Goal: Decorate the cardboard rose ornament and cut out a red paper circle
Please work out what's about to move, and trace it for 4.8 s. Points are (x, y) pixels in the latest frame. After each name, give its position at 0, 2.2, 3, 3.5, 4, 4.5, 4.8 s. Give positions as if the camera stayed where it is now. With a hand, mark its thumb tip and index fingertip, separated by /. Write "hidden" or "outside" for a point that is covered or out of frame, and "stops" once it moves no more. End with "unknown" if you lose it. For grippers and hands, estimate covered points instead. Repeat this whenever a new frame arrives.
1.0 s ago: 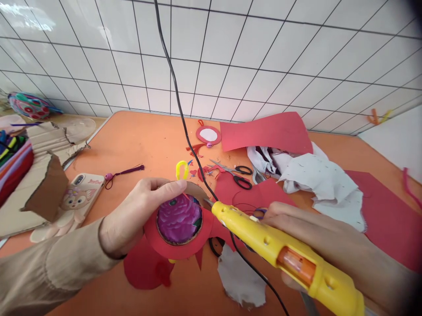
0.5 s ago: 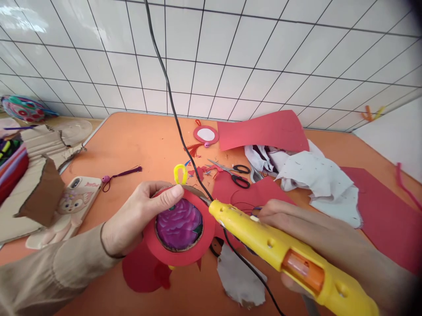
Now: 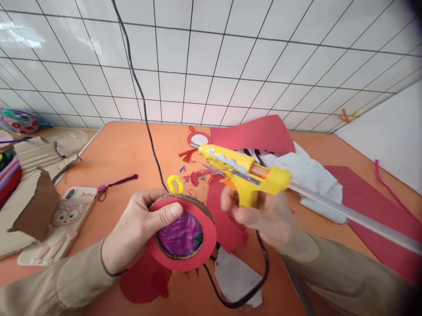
red-rimmed cardboard rose ornament: (180, 233) (190, 206) (194, 197) (194, 205) (194, 205) (194, 198) (196, 199)
yellow hot glue gun: (243, 173) (221, 163) (225, 159) (227, 157) (229, 157) (232, 156) (238, 156)
left hand: (187, 206)/(182, 216) (163, 176)/(173, 201) (178, 204)/(187, 193) (181, 194)/(184, 204) (179, 188)/(175, 208) (181, 192)/(186, 199) (183, 194)/(189, 199)
right hand: (230, 211)/(229, 209) (207, 186)/(202, 170) unknown

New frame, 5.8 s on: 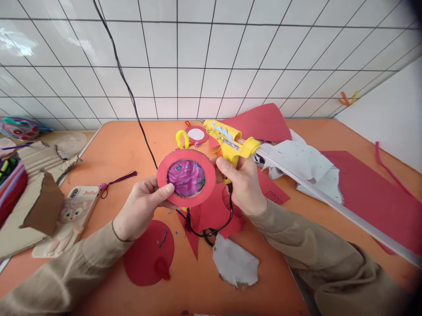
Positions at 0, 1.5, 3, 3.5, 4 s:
red-rimmed cardboard rose ornament: (186, 177) (148, 143) (199, 154) (177, 138) (170, 134)
yellow hot glue gun: (228, 141) (181, 159) (164, 165) stops
left hand: (178, 185)/(180, 189) (143, 152)/(144, 160) (188, 160)/(186, 165) (166, 145)/(162, 151) (165, 146)/(163, 147)
right hand: (214, 157)/(216, 166) (181, 164)/(172, 156) (213, 161)/(213, 167) (204, 175)/(196, 167) (187, 181)/(183, 184)

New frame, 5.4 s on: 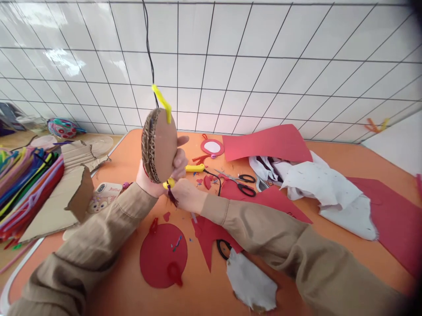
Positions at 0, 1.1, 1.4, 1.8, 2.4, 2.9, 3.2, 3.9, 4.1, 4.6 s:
red-rimmed cardboard rose ornament: (160, 145) (199, 139) (206, 158) (223, 172) (230, 180) (234, 183) (234, 189) (227, 196) stops
left hand: (166, 139)/(186, 138) (186, 150)/(182, 149) (194, 160)/(187, 159) (209, 173)/(203, 170) (218, 184)/(214, 175) (224, 193)/(217, 183) (229, 193)/(223, 182) (220, 181)/(221, 182) stops

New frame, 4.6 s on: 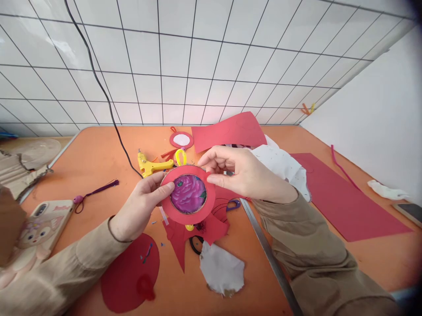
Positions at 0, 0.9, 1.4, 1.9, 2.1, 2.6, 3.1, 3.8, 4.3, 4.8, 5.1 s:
red-rimmed cardboard rose ornament: (189, 194) (188, 195) (171, 178) (158, 215) (147, 227) (119, 205) (165, 220) (178, 230) (175, 233) (175, 237) (175, 237)
large crumpled white cloth: (280, 165) (280, 165) (280, 165) (280, 165) (280, 165) (280, 165) (280, 165) (280, 165) (280, 165) (299, 167) (275, 179)
left hand: (180, 182)/(183, 182) (181, 182)/(184, 181) (163, 166)/(166, 165) (164, 193)/(165, 196) (156, 196)/(159, 204) (116, 166)/(115, 172) (162, 191)/(166, 193) (180, 216)/(174, 214) (176, 214)/(172, 204) (178, 184)/(173, 191) (208, 174)/(209, 192)
right hand: (206, 178)/(200, 170) (208, 172)/(202, 175) (213, 157)/(208, 162) (211, 151)/(206, 153) (211, 146)/(208, 148) (195, 166)/(189, 167) (234, 145)/(247, 165) (221, 196)/(220, 189) (214, 269)/(235, 276) (255, 172)/(246, 168) (258, 156)/(255, 161)

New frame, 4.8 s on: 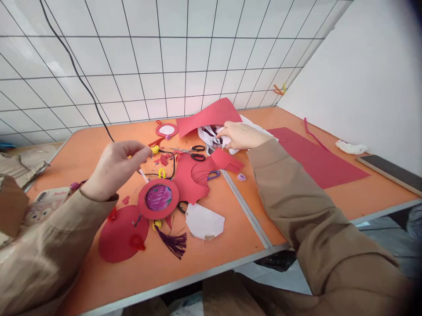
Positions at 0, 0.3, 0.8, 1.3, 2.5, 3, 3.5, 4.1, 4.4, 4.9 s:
red-rimmed cardboard rose ornament: (158, 197) (158, 197) (158, 197) (158, 197) (179, 152) (179, 152) (163, 152) (166, 153) (168, 152) (171, 145)
large crumpled white cloth: (254, 128) (240, 143) (239, 154) (237, 144) stops
left hand: (153, 150)/(152, 159) (157, 120)/(161, 133) (181, 142)/(179, 150) (151, 138)/(147, 148) unknown
right hand: (229, 146)/(221, 142) (229, 130)/(226, 135) (217, 142)/(219, 146) (170, 184)/(178, 185) (183, 138)/(189, 136) (182, 137)/(189, 136) (167, 151)/(167, 148) (175, 144)/(178, 150) (177, 141)/(183, 149) (184, 127)/(190, 143)

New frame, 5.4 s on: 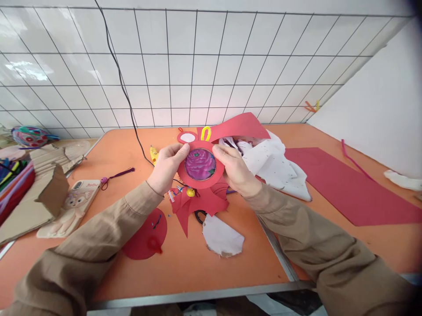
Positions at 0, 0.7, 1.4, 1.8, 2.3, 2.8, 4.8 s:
red-rimmed cardboard rose ornament: (200, 164) (205, 173) (207, 172) (205, 167) (204, 166) (205, 168) (214, 140)
left hand: (193, 143)/(194, 155) (204, 155)/(198, 164) (203, 159)/(201, 163) (202, 163)/(199, 169) (201, 162)/(195, 170) (205, 164)/(199, 172) (196, 149)/(192, 143)
right hand: (211, 144)/(211, 158) (202, 161)/(204, 158) (205, 154)/(208, 159) (208, 159)/(207, 157) (207, 159)/(209, 159) (208, 161)/(209, 161) (231, 127)/(226, 130)

